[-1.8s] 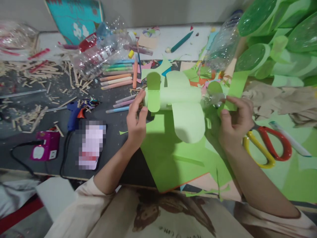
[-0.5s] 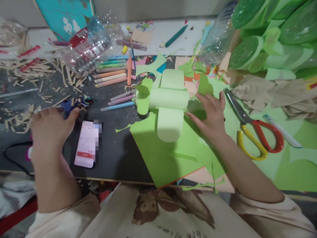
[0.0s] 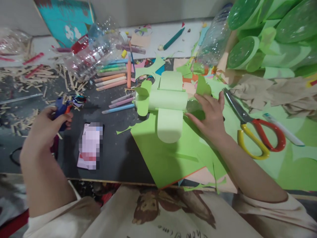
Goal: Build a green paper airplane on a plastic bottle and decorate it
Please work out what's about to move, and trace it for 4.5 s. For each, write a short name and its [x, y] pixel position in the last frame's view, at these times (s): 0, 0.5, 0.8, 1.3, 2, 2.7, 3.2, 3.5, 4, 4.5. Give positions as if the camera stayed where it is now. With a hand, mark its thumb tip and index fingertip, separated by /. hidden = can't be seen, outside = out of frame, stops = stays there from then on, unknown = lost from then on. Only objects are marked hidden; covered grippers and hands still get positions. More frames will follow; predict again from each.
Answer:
blue hot glue gun: [63, 108] [135, 102] [150, 100] [150, 102] [129, 105] [150, 104] [129, 106] [130, 107] [55, 104] [75, 107]
left hand: [77, 110]/[68, 116] [138, 120]/[126, 103] [146, 118]/[137, 103] [146, 119]/[139, 107] [130, 122]/[120, 114] [144, 121]/[140, 115] [128, 123]/[119, 117] [130, 123]/[119, 117] [78, 113]/[65, 113] [89, 107]/[84, 100]

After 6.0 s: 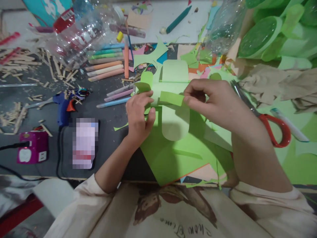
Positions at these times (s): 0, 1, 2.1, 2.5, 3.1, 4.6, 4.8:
left hand: [152, 108]/[156, 102] [153, 110]/[162, 100] [153, 111]/[163, 101] [158, 111]/[166, 99] [158, 110]/[165, 99] [166, 116]/[165, 97] [171, 122]/[168, 97]
right hand: [181, 97]/[189, 106] [189, 99]/[189, 105] [196, 102]/[190, 88] [180, 93]/[178, 79] [171, 96]/[173, 78] [181, 97]/[180, 80] [177, 99]/[180, 79]

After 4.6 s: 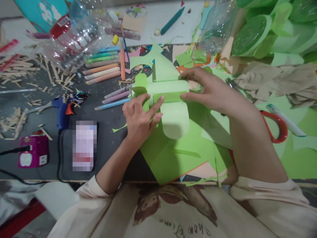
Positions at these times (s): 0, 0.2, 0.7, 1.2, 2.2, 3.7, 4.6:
blue hot glue gun: [62, 108] [62, 108] [62, 108] [62, 108] [62, 108] hidden [123, 92]
left hand: [162, 116]/[162, 97] [168, 121]/[165, 98] [159, 114]/[159, 97] [153, 112]/[154, 97] [163, 122]/[163, 100] unknown
right hand: [177, 97]/[175, 80] [173, 99]/[175, 79] [171, 98]/[176, 77] [182, 98]/[178, 77] [164, 97]/[164, 92] [168, 95]/[164, 88] [169, 94]/[164, 87]

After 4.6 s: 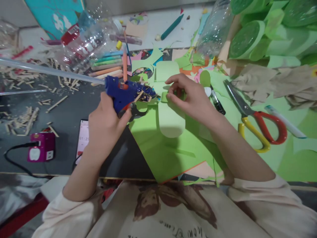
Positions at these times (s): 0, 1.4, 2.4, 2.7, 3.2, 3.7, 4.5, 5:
blue hot glue gun: [124, 93] [57, 92] [64, 106] stops
left hand: [127, 111]/[113, 99] [82, 107]/[63, 96] [163, 115]/[160, 99] [157, 114]/[156, 100] [143, 102]/[129, 85] [158, 97]/[125, 72] [160, 98]/[131, 77] [161, 100]/[131, 78]
right hand: [168, 94]/[162, 88] [166, 92]/[161, 89] [169, 91]/[161, 89] [170, 91]/[163, 89] [169, 91]/[163, 89] [173, 88]/[167, 87] [167, 98]/[173, 71] [164, 99]/[173, 72]

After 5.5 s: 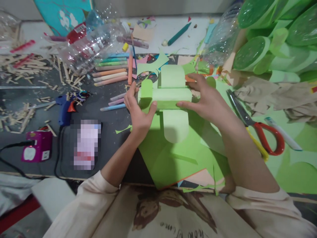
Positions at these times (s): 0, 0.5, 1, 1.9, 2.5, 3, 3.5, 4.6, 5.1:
green paper and plastic bottle airplane: [175, 99] [174, 100] [175, 100] [181, 82] [181, 93] stops
grey marker pen: [117, 98] [117, 98] [117, 98] [117, 98] [132, 94] [157, 114] [200, 147] [208, 130] [192, 116]
left hand: [157, 103]/[137, 83] [162, 107]/[137, 85] [145, 107]/[134, 87] [121, 110]/[124, 99] [122, 101]/[125, 95] unknown
right hand: [174, 105]/[182, 76] [176, 110]/[181, 78] [181, 111]/[185, 77] [190, 97]/[202, 66] [184, 130]/[181, 120] [185, 134]/[180, 125] [183, 146]/[169, 129] [202, 128]/[192, 111] [177, 114]/[179, 115]

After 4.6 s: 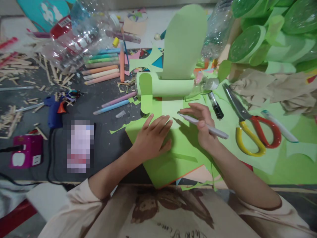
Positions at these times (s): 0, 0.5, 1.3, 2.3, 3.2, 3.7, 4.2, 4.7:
grey marker pen: [204, 126] [187, 113] [187, 114] [205, 114] [211, 114] [211, 116] [213, 115] [208, 117]
right hand: [198, 124]/[188, 108] [172, 111]/[175, 112] [173, 114]/[176, 116] [188, 111]/[192, 114] [191, 110]/[193, 108] [193, 110]/[194, 110] [195, 110]/[195, 109] [188, 109]/[192, 112]

